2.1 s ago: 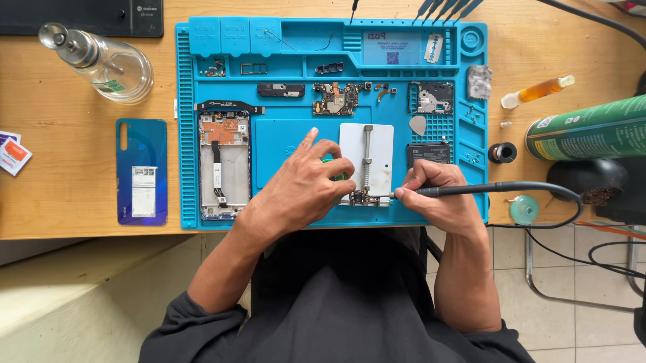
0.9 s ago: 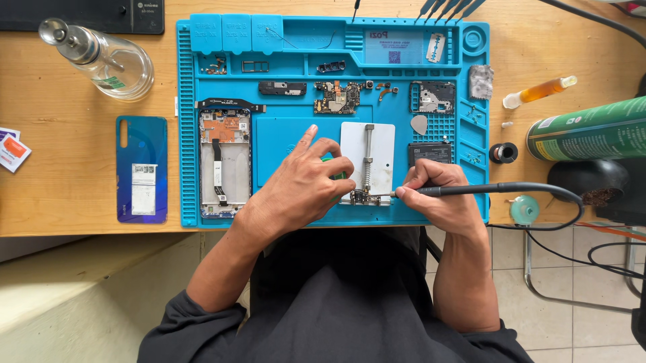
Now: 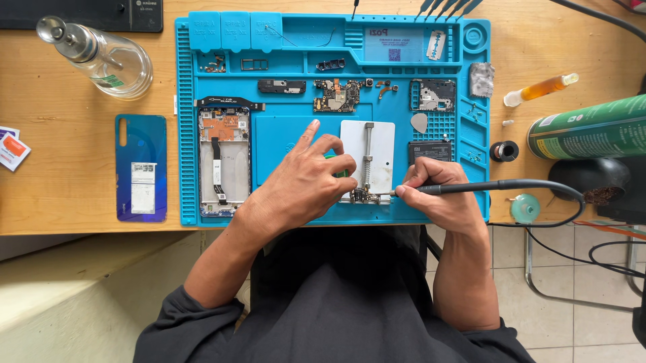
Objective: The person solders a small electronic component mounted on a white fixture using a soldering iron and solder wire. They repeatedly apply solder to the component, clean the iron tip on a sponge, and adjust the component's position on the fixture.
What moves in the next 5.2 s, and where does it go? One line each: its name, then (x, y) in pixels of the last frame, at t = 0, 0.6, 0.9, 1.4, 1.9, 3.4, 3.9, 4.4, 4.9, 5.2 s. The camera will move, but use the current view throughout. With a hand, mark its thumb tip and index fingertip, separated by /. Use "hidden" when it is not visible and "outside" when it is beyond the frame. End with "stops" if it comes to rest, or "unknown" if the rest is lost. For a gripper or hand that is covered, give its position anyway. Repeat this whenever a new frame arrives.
black soldering iron: (459, 188) (459, 188) (459, 188) (459, 187) (460, 187) (453, 171) stops
green solder wire spool: (333, 166) (333, 167) (333, 167) (335, 167) (339, 167) (290, 184) stops
left hand: (345, 185)/(352, 188) (344, 185)/(351, 188) (345, 186)/(352, 187) (346, 186)/(351, 188) (349, 186)/(353, 190) (311, 172)/(314, 170) stops

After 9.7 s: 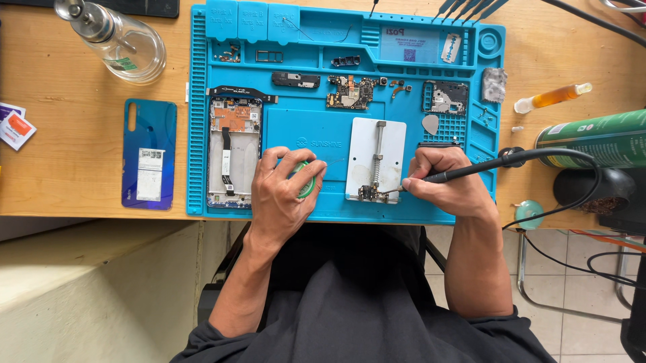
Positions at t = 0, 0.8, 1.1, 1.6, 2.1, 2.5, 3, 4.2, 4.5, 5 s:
black soldering iron: (464, 170) (465, 170) (465, 171) (463, 172) (465, 170) (464, 170) (464, 170) (472, 170) (472, 193) (476, 242)
left hand: (321, 168)/(325, 167) (321, 168)/(325, 167) (320, 168)/(324, 167) (321, 168)/(325, 167) (321, 168)/(325, 166) (321, 168)/(324, 167) (320, 168)/(324, 167) (320, 168)/(324, 167) (322, 170)/(325, 169) (328, 186)/(322, 167)
right hand: (406, 179)/(412, 187) (407, 178)/(414, 185) (406, 179)/(413, 187) (404, 180)/(413, 188) (407, 179)/(414, 187) (407, 179)/(415, 186) (407, 179)/(415, 187) (412, 176)/(420, 184) (421, 185)/(432, 188) (438, 226)/(448, 222)

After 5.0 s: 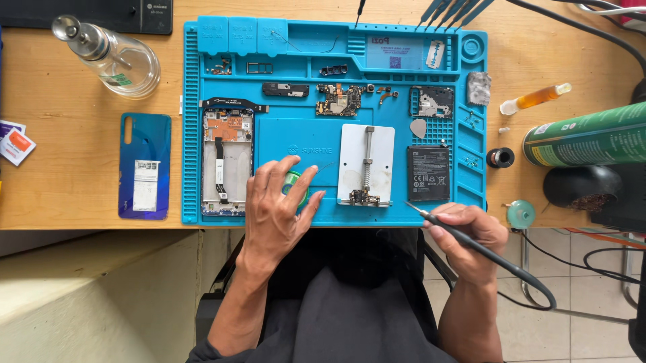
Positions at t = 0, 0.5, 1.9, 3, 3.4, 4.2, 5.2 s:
black soldering iron: (467, 241) (448, 238) (452, 233) (448, 234) (448, 234) (447, 236) (443, 236)
left hand: (320, 190)/(314, 172) (317, 184)/(314, 169) (314, 178)/(314, 171) stops
right hand: (429, 226)/(439, 223) (396, 213)/(405, 213) (403, 211)/(411, 209) (398, 211)/(408, 211) (397, 214)/(407, 214) (396, 213)/(406, 214) (393, 210)/(403, 213)

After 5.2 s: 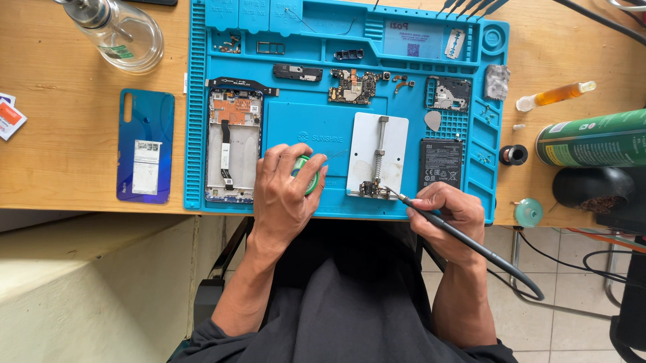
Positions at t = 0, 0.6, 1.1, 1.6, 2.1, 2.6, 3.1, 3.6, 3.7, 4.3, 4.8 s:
black soldering iron: (454, 233) (457, 233) (457, 235) (457, 233) (458, 233) (466, 230) (499, 263) outside outside (623, 269) (589, 267)
left hand: (322, 166)/(325, 159) (322, 166)/(323, 160) (322, 166)/(323, 160) (322, 166)/(324, 160) (322, 166)/(324, 160) (323, 167)/(324, 157) (342, 183)/(330, 158) (424, 247)/(424, 234) (474, 255)/(480, 237) (586, 196)/outside (574, 210)/outside
right hand: (404, 204)/(414, 207) (408, 204)/(417, 207) (405, 206)/(417, 209) (408, 205)/(419, 209) (408, 204)/(419, 208) (423, 207)/(433, 207) (460, 253)/(479, 248) outside outside (613, 218)/(604, 232) (591, 216)/(596, 226)

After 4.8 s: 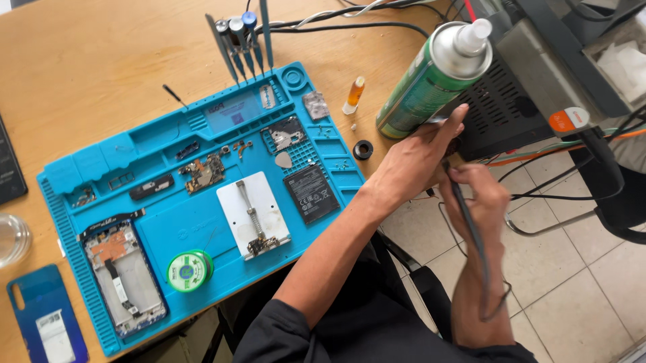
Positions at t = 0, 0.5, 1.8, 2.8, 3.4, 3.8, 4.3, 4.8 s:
black soldering iron: (464, 212) (488, 184) (470, 197) (363, 215) (382, 207) (426, 211) (421, 212) (391, 196)
white fixture with small circuit board: (253, 215) (253, 215) (253, 215) (239, 223) (240, 227) (226, 224) stops
amber flux syringe: (354, 95) (354, 95) (354, 95) (354, 95) (354, 95) (354, 95) (345, 102) (358, 175)
left hand: (435, 169)/(463, 110) (447, 166)/(463, 109) (448, 154)/(468, 110) (289, 251)/(230, 249) (281, 256)/(226, 244) (337, 135)/(332, 103) (349, 108)/(338, 107) (307, 157)/(286, 130)
right hand: (442, 170)/(448, 176) (468, 159)/(466, 171) (457, 165)/(459, 172) (348, 216)/(350, 208) (363, 198)/(372, 190) (412, 196)/(409, 185) (398, 212)/(405, 189) (361, 179)/(380, 149)

